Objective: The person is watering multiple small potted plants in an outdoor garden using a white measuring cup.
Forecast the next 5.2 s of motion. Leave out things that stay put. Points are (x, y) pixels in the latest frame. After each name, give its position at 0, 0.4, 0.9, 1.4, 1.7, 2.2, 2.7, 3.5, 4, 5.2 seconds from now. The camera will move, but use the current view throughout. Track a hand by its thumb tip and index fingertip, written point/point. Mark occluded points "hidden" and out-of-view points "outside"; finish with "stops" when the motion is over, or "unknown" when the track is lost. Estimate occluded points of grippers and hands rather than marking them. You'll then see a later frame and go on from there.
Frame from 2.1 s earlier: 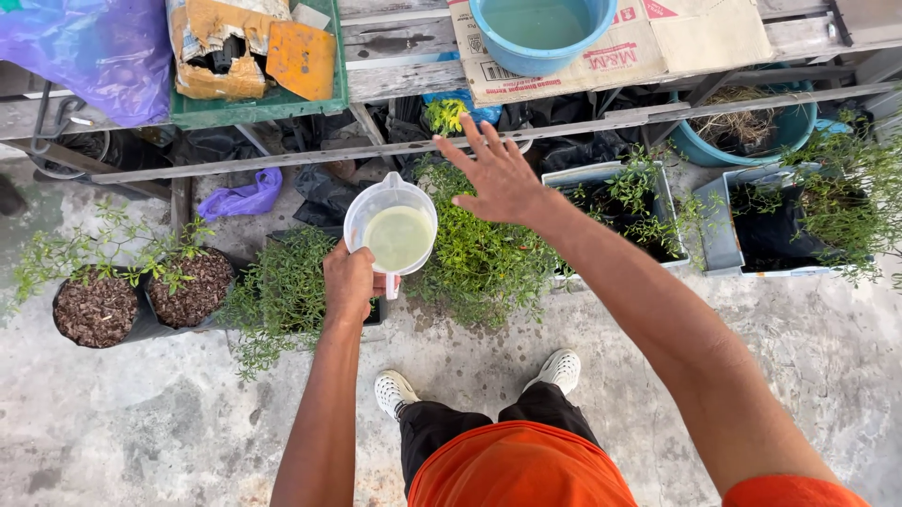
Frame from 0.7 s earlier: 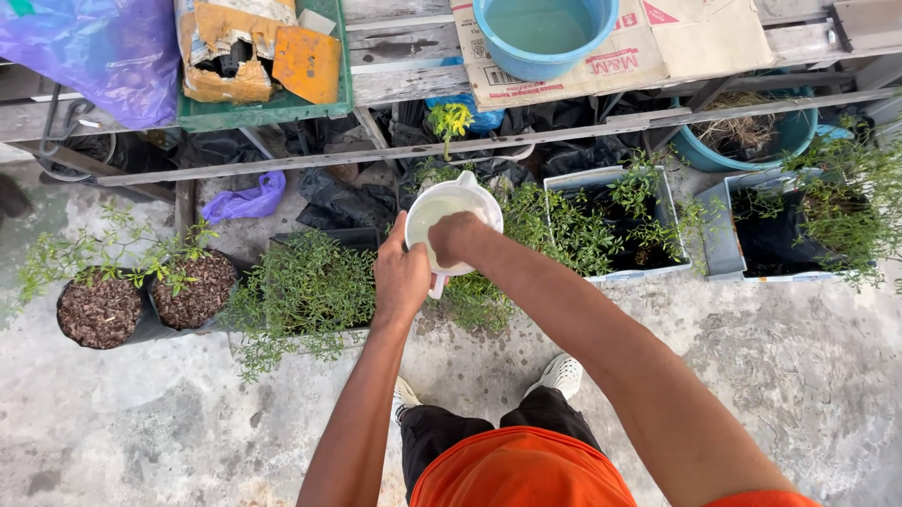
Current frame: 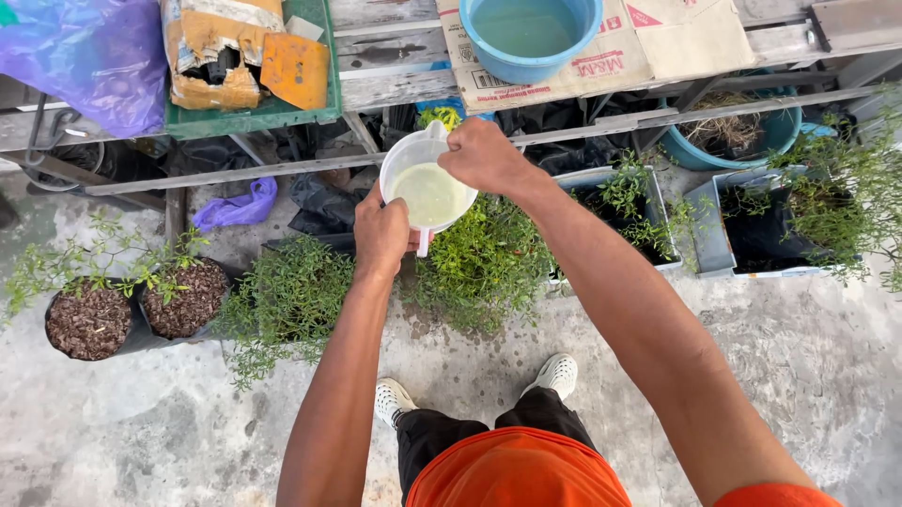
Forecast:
translucent white measuring cup: (427, 183) (394, 196) (373, 211) (376, 227) (379, 229) (381, 233) (419, 210) (562, 186) (530, 207) (434, 228)
left hand: (399, 208)/(405, 168) (372, 223)/(378, 193) (351, 240)/(355, 213) (356, 255)/(358, 228) (358, 257)/(361, 229) (360, 261)/(365, 235) (396, 238)/(398, 210) (535, 207)/(538, 187) (509, 227)/(510, 205) (397, 261)/(384, 220)
right hand: (445, 158)/(464, 164) (414, 158)/(430, 161) (429, 167)/(441, 171) (481, 180)/(494, 182) (442, 177)/(436, 161) (463, 232)/(451, 166) (547, 181)/(578, 132) (648, 218)/(648, 189) (626, 214)/(615, 169) (410, 262)/(408, 242)

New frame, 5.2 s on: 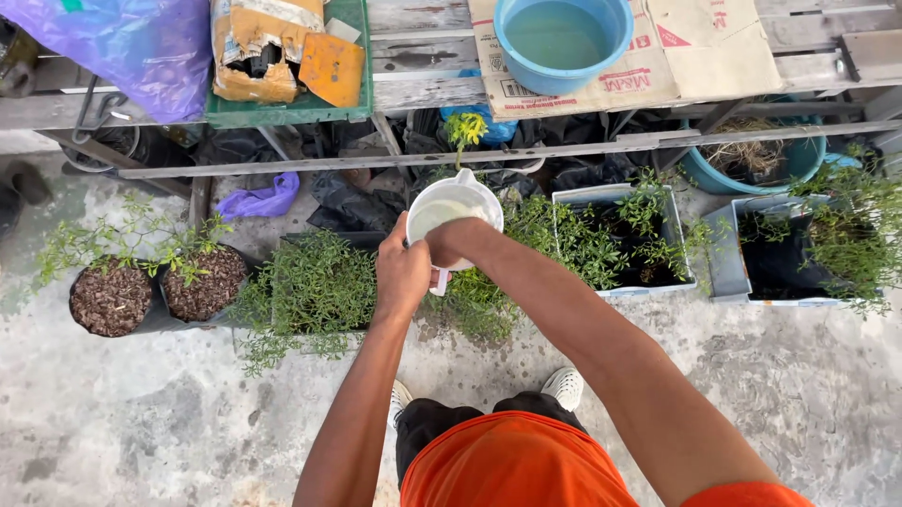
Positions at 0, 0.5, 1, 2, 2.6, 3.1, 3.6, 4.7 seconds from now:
translucent white measuring cup: (455, 220) (453, 186) (415, 211) (419, 208) (426, 212) (459, 193) (482, 184) (415, 204)
left hand: (419, 248)/(408, 210) (419, 208)/(422, 176) (390, 236)/(398, 210) (394, 234)/(399, 210) (401, 238)/(408, 211) (422, 216)/(410, 181) (441, 200)/(431, 170) (392, 229)/(397, 205)
right hand: (429, 255)/(428, 236) (439, 191)/(439, 185) (476, 153)/(481, 152) (510, 171)/(507, 166) (510, 193)/(510, 194) (445, 201)/(443, 187) (452, 215)/(459, 212) (453, 153)/(468, 157)

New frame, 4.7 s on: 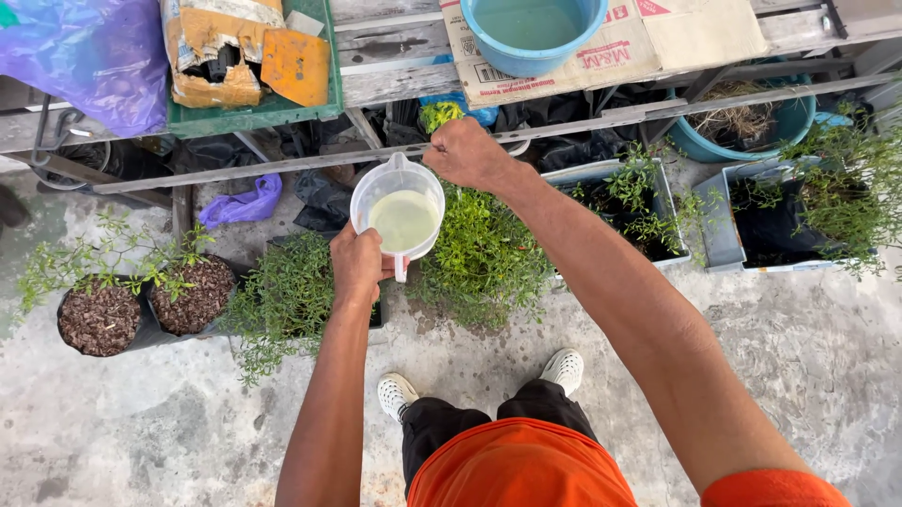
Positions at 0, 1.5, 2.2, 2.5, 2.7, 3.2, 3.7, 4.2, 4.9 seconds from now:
translucent white measuring cup: (397, 210) (446, 206) (466, 225) (478, 188) (495, 168) (570, 173) (588, 163) (614, 171) (619, 177)
left hand: (374, 238)/(379, 211) (442, 241)/(404, 222) (482, 229)/(472, 213) (507, 216)/(489, 206) (510, 176)/(505, 177) (532, 159)/(518, 180) (497, 143)/(488, 168) (500, 147)/(488, 166) (541, 192)/(529, 170)
right hand: (434, 153)/(450, 156) (462, 240)/(466, 243) (505, 237)/(499, 223) (516, 203)/(520, 189) (535, 186)/(533, 178) (604, 198)/(594, 200) (622, 190)/(608, 193) (650, 194)/(633, 195) (654, 198)/(634, 205)

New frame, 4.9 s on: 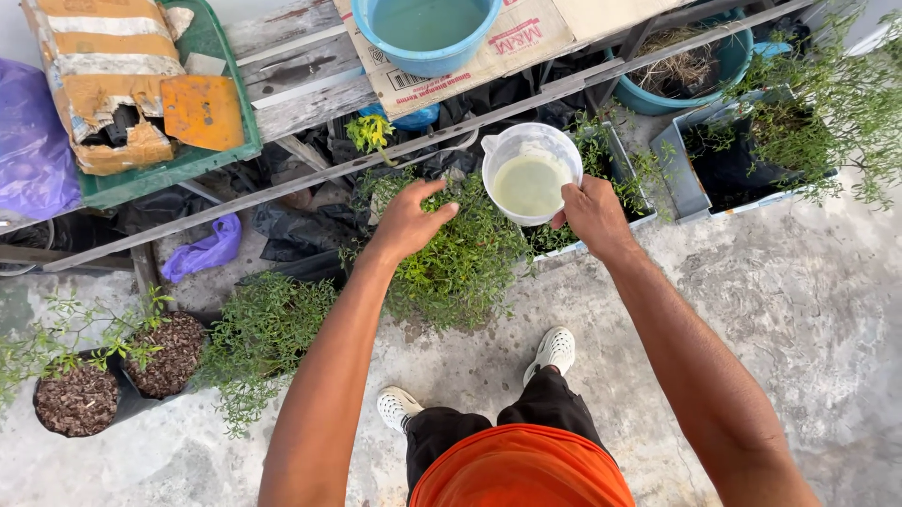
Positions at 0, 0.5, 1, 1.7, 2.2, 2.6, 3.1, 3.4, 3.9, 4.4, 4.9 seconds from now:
translucent white measuring cup: (531, 173) (525, 180) (509, 188) (440, 210) (384, 246) (338, 272) (337, 258) (419, 223) (507, 165) (472, 105) (436, 134)
left hand: (454, 207)/(442, 185) (397, 219)/(390, 222) (417, 212)/(371, 166) (362, 244)/(318, 203) (375, 260)/(362, 251) (375, 270)/(369, 264) (381, 248)/(379, 261) (399, 190)/(393, 222) (401, 133)/(395, 163) (391, 166)/(389, 190) (361, 133)/(361, 147)
right hand: (568, 189)/(554, 198) (561, 192)/(548, 198) (548, 203)/(533, 204) (477, 219)/(467, 222) (418, 248)/(416, 244) (382, 268)/(379, 269) (377, 259)/(374, 260) (451, 231)/(442, 238) (540, 181)/(525, 187) (511, 116)/(499, 126) (475, 140)/(466, 151)

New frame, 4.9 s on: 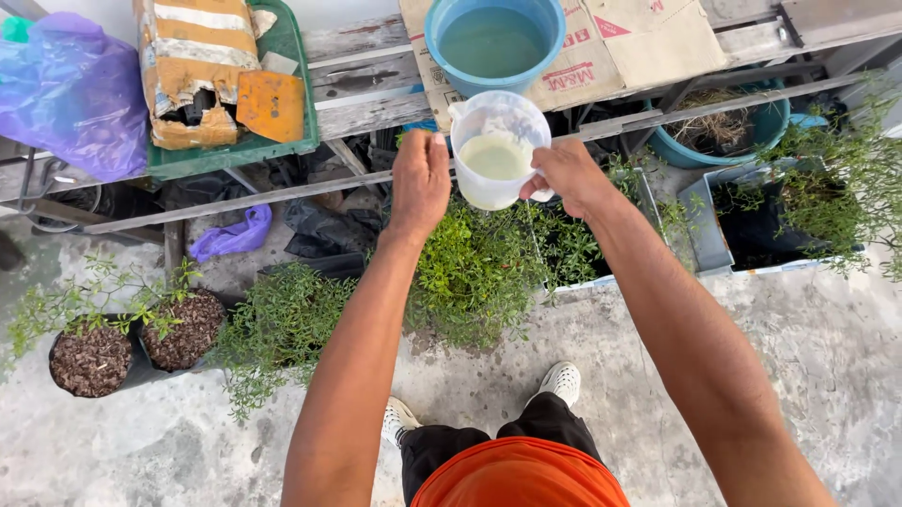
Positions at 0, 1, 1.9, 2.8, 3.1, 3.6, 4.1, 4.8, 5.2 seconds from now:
translucent white measuring cup: (500, 148) (516, 206) (492, 224) (503, 226) (550, 211) (559, 196) (566, 195) (561, 198) (548, 200)
left hand: (439, 136)/(434, 149) (456, 195)/(440, 183) (487, 224)/(473, 224) (510, 186)/(494, 191) (464, 169)/(461, 174) (485, 181)/(480, 201) (479, 156)/(470, 177) (456, 214)/(446, 181) (481, 257)/(465, 194)
right hand: (537, 158)/(525, 168) (548, 222)/(537, 224) (521, 238)/(513, 231) (533, 241)/(523, 242) (578, 233)/(567, 229) (588, 220)/(574, 216) (594, 219)/(579, 214) (592, 219)/(574, 215) (579, 222)/(564, 218)

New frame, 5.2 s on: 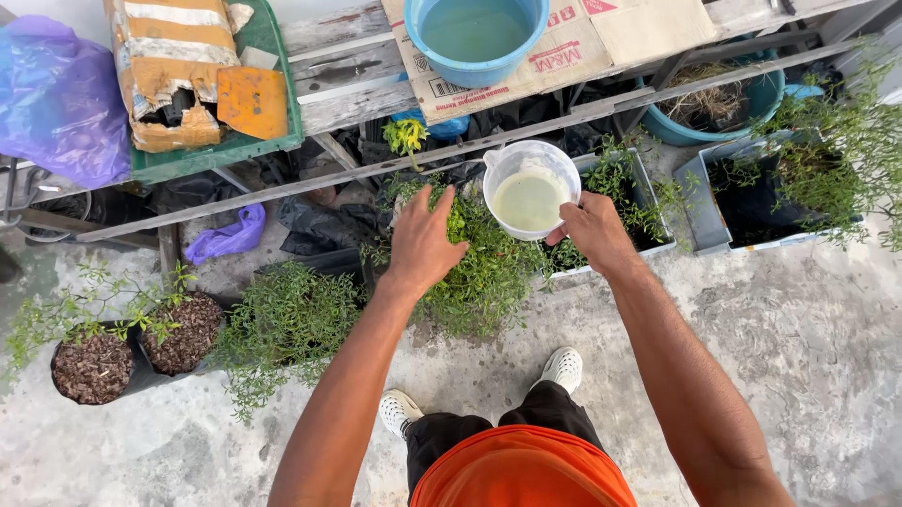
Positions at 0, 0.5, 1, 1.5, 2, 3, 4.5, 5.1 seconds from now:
translucent white measuring cup: (531, 189) (516, 203) (513, 202) (515, 207) (508, 207) (433, 214) (485, 209) (543, 188)
left hand: (467, 249)/(447, 186) (418, 241)/(380, 168) (462, 200)/(457, 186) (431, 212)/(434, 206) (446, 249)/(437, 231) (341, 279)/(323, 237) (504, 187)/(492, 202) (450, 181)/(437, 200)
right hand: (563, 209)/(549, 206) (550, 220)/(537, 218) (545, 218)/(532, 217) (546, 223)/(536, 222) (541, 224)/(530, 222) (467, 229)/(461, 225) (516, 219)/(508, 220) (577, 204)/(566, 205)

